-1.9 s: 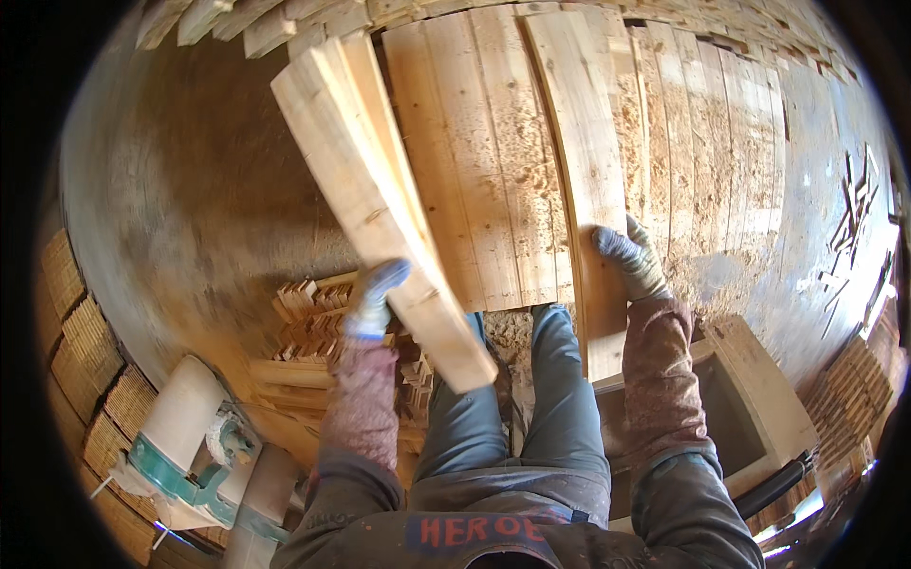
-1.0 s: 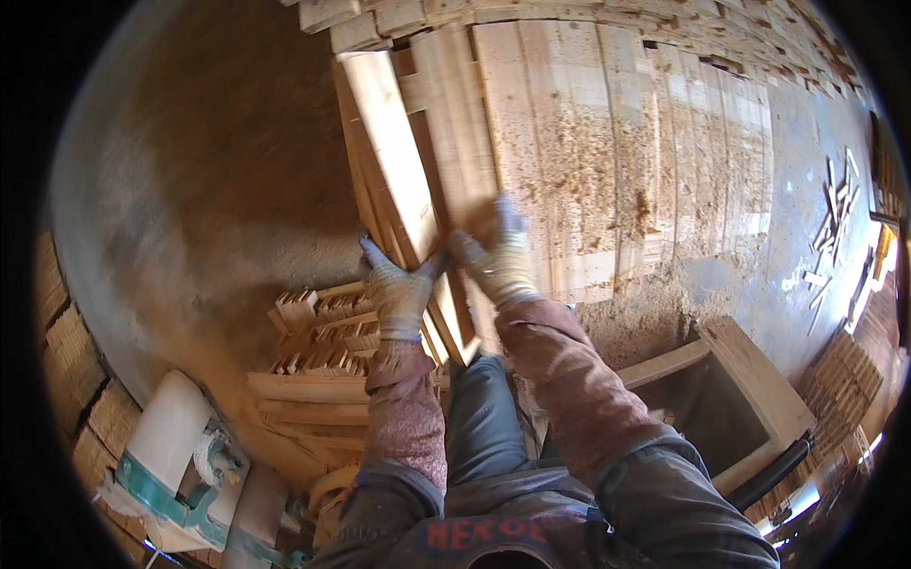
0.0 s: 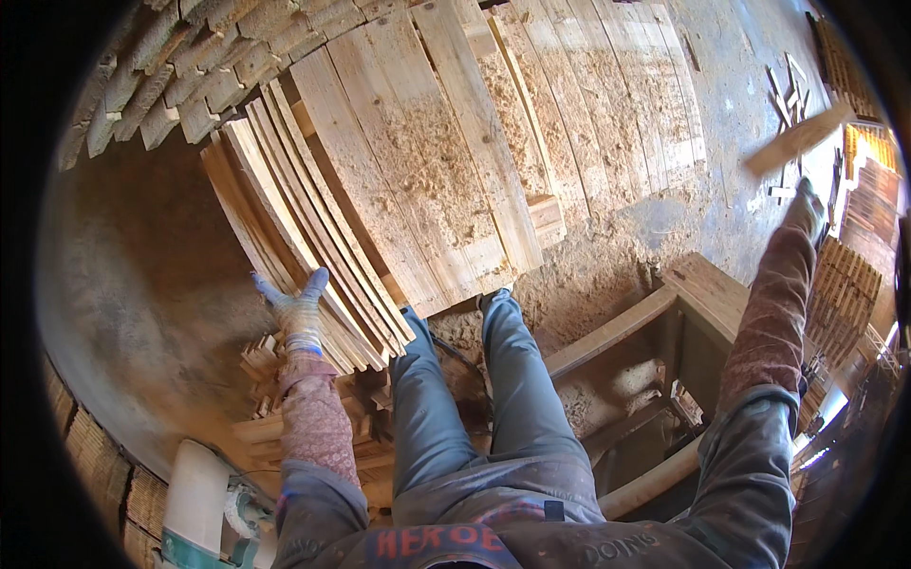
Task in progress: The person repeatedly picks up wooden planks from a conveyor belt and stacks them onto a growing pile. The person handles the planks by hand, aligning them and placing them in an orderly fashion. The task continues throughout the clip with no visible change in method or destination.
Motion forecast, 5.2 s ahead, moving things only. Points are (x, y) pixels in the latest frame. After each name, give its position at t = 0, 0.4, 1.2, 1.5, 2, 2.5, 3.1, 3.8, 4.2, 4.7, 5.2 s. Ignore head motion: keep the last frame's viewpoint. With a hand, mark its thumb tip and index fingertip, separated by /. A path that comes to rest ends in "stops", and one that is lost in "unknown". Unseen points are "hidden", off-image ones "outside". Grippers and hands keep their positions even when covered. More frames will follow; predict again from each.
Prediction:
wide bundle of wooden planks: (302, 235) (298, 231) (298, 240) (295, 235) (298, 239) (299, 239) (301, 237) (299, 235) (316, 231) (668, 392) (671, 560)
short wooden offcut: (794, 139) (752, 124) stops
few pale wooden planks: (477, 135) (473, 109) (406, 170) (412, 185) (402, 183) (393, 181) (426, 162) (395, 166) hidden hidden hidden
left hand: (324, 268)/(255, 272) (320, 271)/(252, 272) (331, 272)/(256, 276) (330, 272)/(255, 275) (299, 272)/(290, 267) (301, 273)/(300, 271) (299, 276)/(297, 268) (299, 273)/(301, 267) (285, 293)/(291, 284) (438, 371)/(429, 312) outside/(720, 547)
right hand: (757, 157)/(751, 150) (489, 155)/(503, 141) (413, 193)/(417, 169) (418, 190)/(413, 194) (414, 152)/(415, 157) (386, 209)/(400, 185) (427, 215)/(438, 159) (392, 244)/(431, 156) (366, 248)/(398, 188) (626, 465)/(698, 364) outside

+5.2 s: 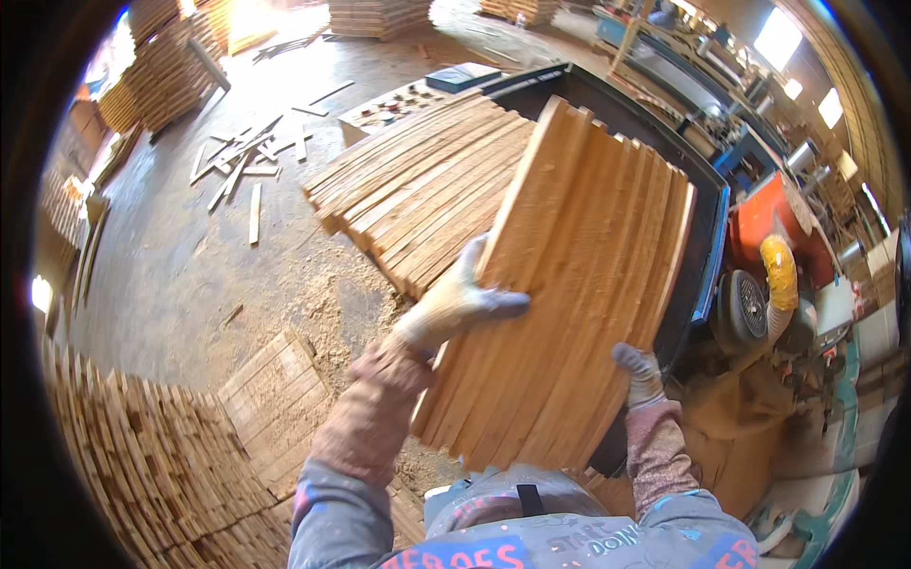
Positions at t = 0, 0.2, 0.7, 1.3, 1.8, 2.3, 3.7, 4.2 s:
wide bundle of wooden planks: (562, 292) (608, 278) (551, 269) hidden hidden hidden (628, 288) (628, 288)
thin bunch of wooden planks: hidden hidden hidden (391, 510) outside outside (328, 568) (394, 380)
small bunch of wooden planks: (308, 564) (308, 564) (308, 564) (308, 564) (336, 554) (314, 504) (333, 450) (689, 326)
left hand: (526, 307)/(496, 246) (578, 257)/(551, 224) (436, 397)/(421, 370) (425, 514)/(394, 511) outside (410, 567)/outside outside (395, 463)/(394, 418)
right hand: (610, 350)/(607, 334) (635, 318)/(628, 318) (641, 282)/(648, 282) (339, 487)/(308, 489) (346, 534)/(323, 539) (328, 488)/(315, 469) (387, 469)/(370, 418) (666, 316)/(704, 328)

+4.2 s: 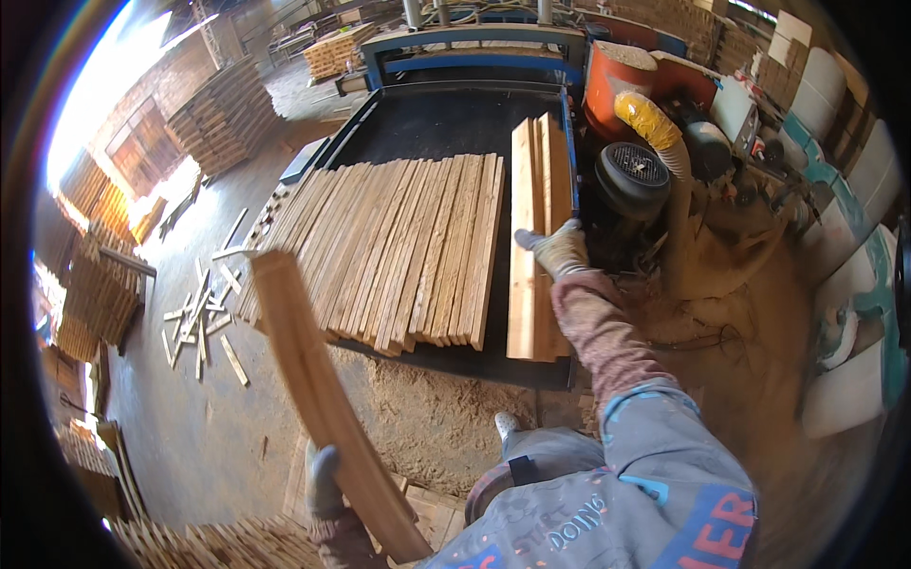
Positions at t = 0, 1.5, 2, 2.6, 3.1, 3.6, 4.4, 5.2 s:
thin bunch of wooden planks: (330, 405) (574, 216) (559, 245) (560, 244) (563, 259) (554, 252) (454, 195) hidden
single knotty wooden plank: hidden (463, 255) (454, 264) (449, 266) (461, 237) (443, 215) (412, 167) (284, 238)
left hand: (331, 452)/(333, 428) (488, 170)/(484, 155) (487, 171)/(475, 167) (488, 174)/(479, 168) (482, 145)/(475, 136) (464, 237)/(464, 234) (282, 204)/(284, 211) (230, 287)/(240, 292)
right hand: (513, 241)/(572, 224) (595, 255)/(591, 258) (556, 273)/(571, 270) (554, 271)/(567, 266) (552, 276)/(567, 283) (547, 269)/(559, 287) (421, 235)/(433, 223) (254, 280)/(275, 280)

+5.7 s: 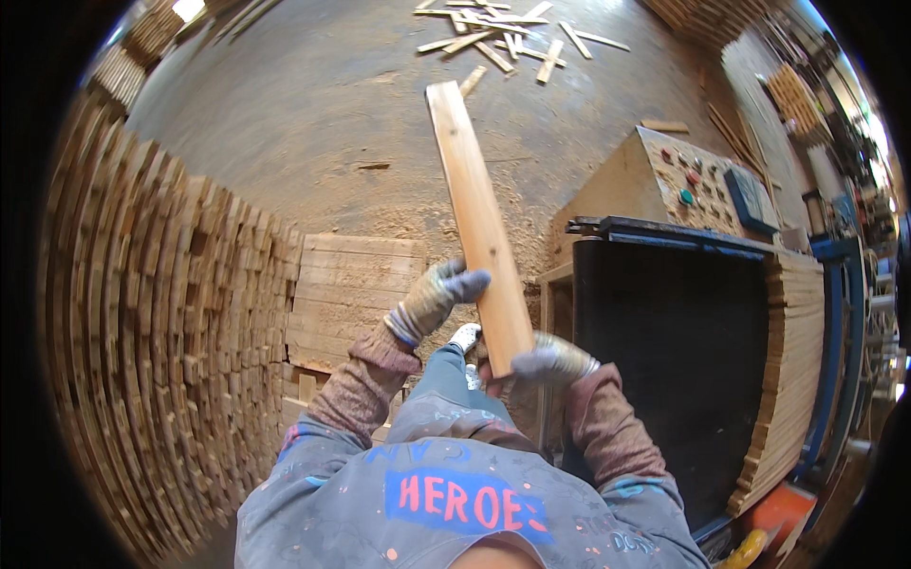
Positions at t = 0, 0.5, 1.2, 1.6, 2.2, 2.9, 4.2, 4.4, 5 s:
single knotty wooden plank: (478, 228) (448, 180) hidden hidden hidden hidden hidden hidden hidden
narrow bundle of sawdusty planks: hidden (312, 455) (315, 444) (310, 454) (305, 447) (311, 444) (318, 434) (323, 435) (327, 426)
left hand: (485, 278)/(491, 270) (398, 420)/(403, 419) (329, 464)/(333, 469) (342, 469)/(347, 466) (344, 440)/(333, 458) (351, 433)/(328, 454) (322, 439)/(308, 426) (327, 444)/(319, 434) (346, 449)/(334, 445)
right hand: (518, 359)/(489, 341) (495, 255)/(493, 246) (345, 421)/(350, 401) (343, 433)/(342, 413) (359, 447)/(354, 431) (343, 411)/(337, 400) (358, 434)/(383, 414) (355, 431)/(377, 419) (349, 437)/(362, 419)

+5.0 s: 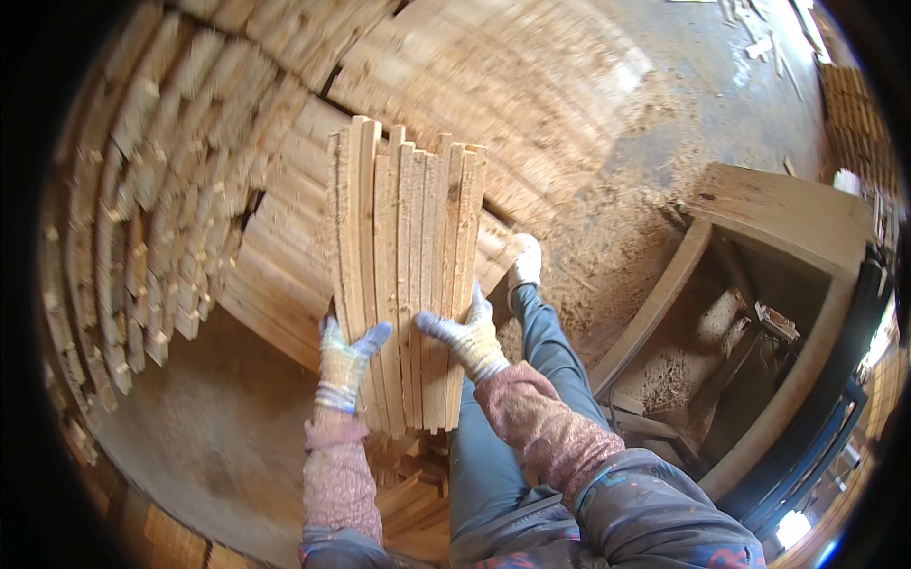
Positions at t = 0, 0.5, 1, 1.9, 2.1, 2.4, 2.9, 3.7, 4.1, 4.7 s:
narrow bundle of sawdusty planks: (406, 270) hidden (862, 431) hidden hidden hidden hidden hidden hidden hidden
right hand: (425, 309)/(450, 272) (875, 426)/(872, 391) (841, 425)/(832, 420) unknown

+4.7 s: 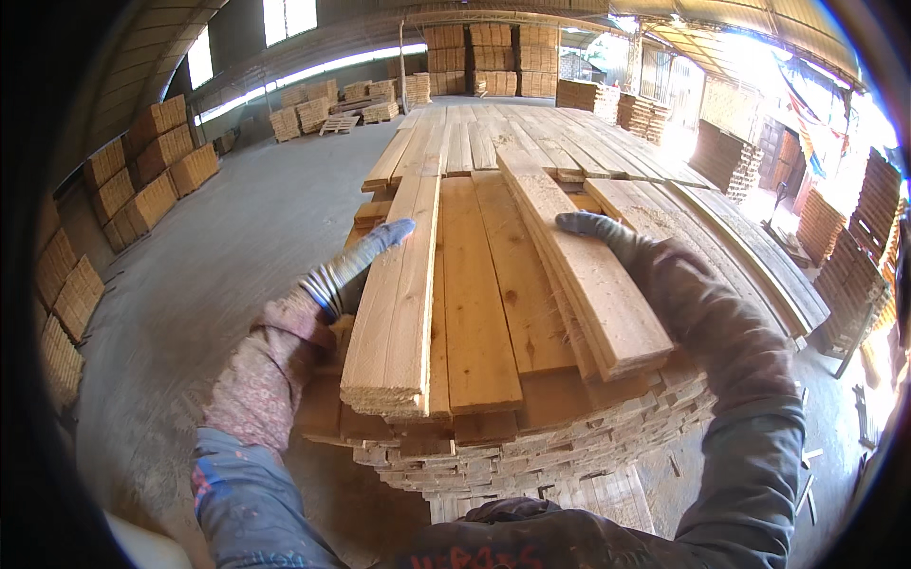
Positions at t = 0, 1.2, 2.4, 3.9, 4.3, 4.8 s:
large bundle of rough planks: (477, 270) (483, 279) (454, 254) (486, 268) (497, 280) (502, 285)
left hand: (407, 219)/(411, 240) (475, 224)/(422, 181) (643, 211)/(595, 205) (425, 231)/(400, 211) (406, 234)/(411, 251) (373, 227)/(387, 222)
right hand: (559, 216)/(545, 234) (520, 219)/(539, 204) (746, 270)/(751, 268) (723, 250)/(738, 230) (587, 231)/(602, 244) (597, 249)/(575, 239)

